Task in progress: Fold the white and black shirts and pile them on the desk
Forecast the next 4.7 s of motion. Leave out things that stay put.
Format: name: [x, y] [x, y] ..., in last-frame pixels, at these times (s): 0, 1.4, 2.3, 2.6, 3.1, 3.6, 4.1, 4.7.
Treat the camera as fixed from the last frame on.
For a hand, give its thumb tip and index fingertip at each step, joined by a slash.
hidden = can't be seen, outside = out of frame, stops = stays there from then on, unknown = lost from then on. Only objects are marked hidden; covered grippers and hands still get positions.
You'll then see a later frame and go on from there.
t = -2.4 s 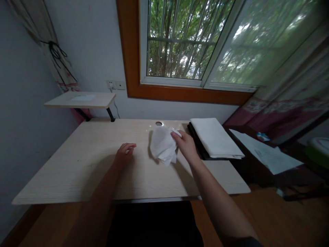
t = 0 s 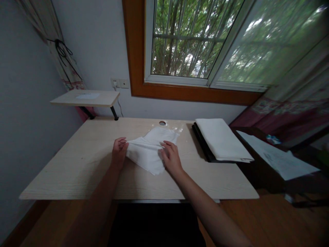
crumpled white shirt: [151, 150] [146, 148] [150, 145] [151, 145] [149, 146] [146, 145] [138, 145] [138, 146]
left hand: [128, 143]/[125, 138] [106, 143]/[101, 140] [142, 153]/[143, 155] [141, 153]/[141, 156] [134, 149]/[135, 147] [122, 143]/[123, 142] [104, 143]/[105, 143] [135, 153]/[136, 152]
right hand: [162, 151]/[160, 145] [163, 156]/[160, 152] [166, 151]/[162, 149] [166, 152]/[163, 150] [164, 153]/[162, 146] [169, 147]/[166, 145] [174, 147]/[172, 145] [172, 148]/[171, 142]

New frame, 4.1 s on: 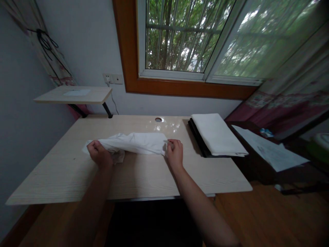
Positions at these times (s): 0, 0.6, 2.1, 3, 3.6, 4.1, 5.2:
crumpled white shirt: [133, 143] [133, 145] [135, 144] [144, 147] [146, 151] [149, 150] [156, 161]
left hand: [96, 142]/[98, 142] [130, 151]/[131, 151] [133, 152]/[135, 148] [139, 152]/[143, 145] [141, 156]/[145, 148] [135, 152]/[138, 151] [139, 153]/[142, 148]
right hand: [169, 144]/[168, 141] [168, 145]/[167, 139] [164, 147]/[164, 141] [157, 152]/[156, 142] [161, 151]/[154, 147] [165, 143]/[164, 141] [157, 148]/[154, 145]

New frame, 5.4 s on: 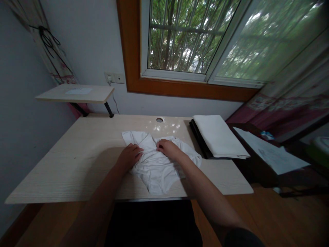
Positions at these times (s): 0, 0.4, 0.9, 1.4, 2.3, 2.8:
crumpled white shirt: [157, 162] [155, 160] [152, 157] [149, 159] [160, 141] [157, 142]
left hand: [142, 154]/[143, 151] [128, 145]/[129, 146] [116, 141]/[114, 142] [113, 142]/[112, 142] [122, 143]/[121, 144] [124, 143]/[123, 144]
right hand: [158, 150]/[157, 149] [170, 134]/[170, 136] [169, 135]/[169, 135] [152, 150]/[150, 148] [174, 123]/[172, 122] [160, 141]/[160, 133]

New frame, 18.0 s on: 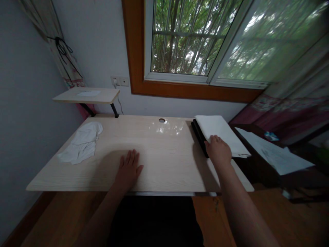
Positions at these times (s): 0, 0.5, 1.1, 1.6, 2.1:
folded white shirt: [221, 135] [220, 134] [158, 129] [151, 145] [152, 141]
left hand: [141, 166]/[139, 155] [164, 190]/[170, 177] [143, 156]/[142, 149] [142, 157]/[136, 149] [143, 159]/[138, 148]
right hand: [207, 142]/[211, 138] [212, 139]/[214, 140] [180, 128]/[177, 129] [168, 152]/[166, 148] [156, 161]/[153, 155]

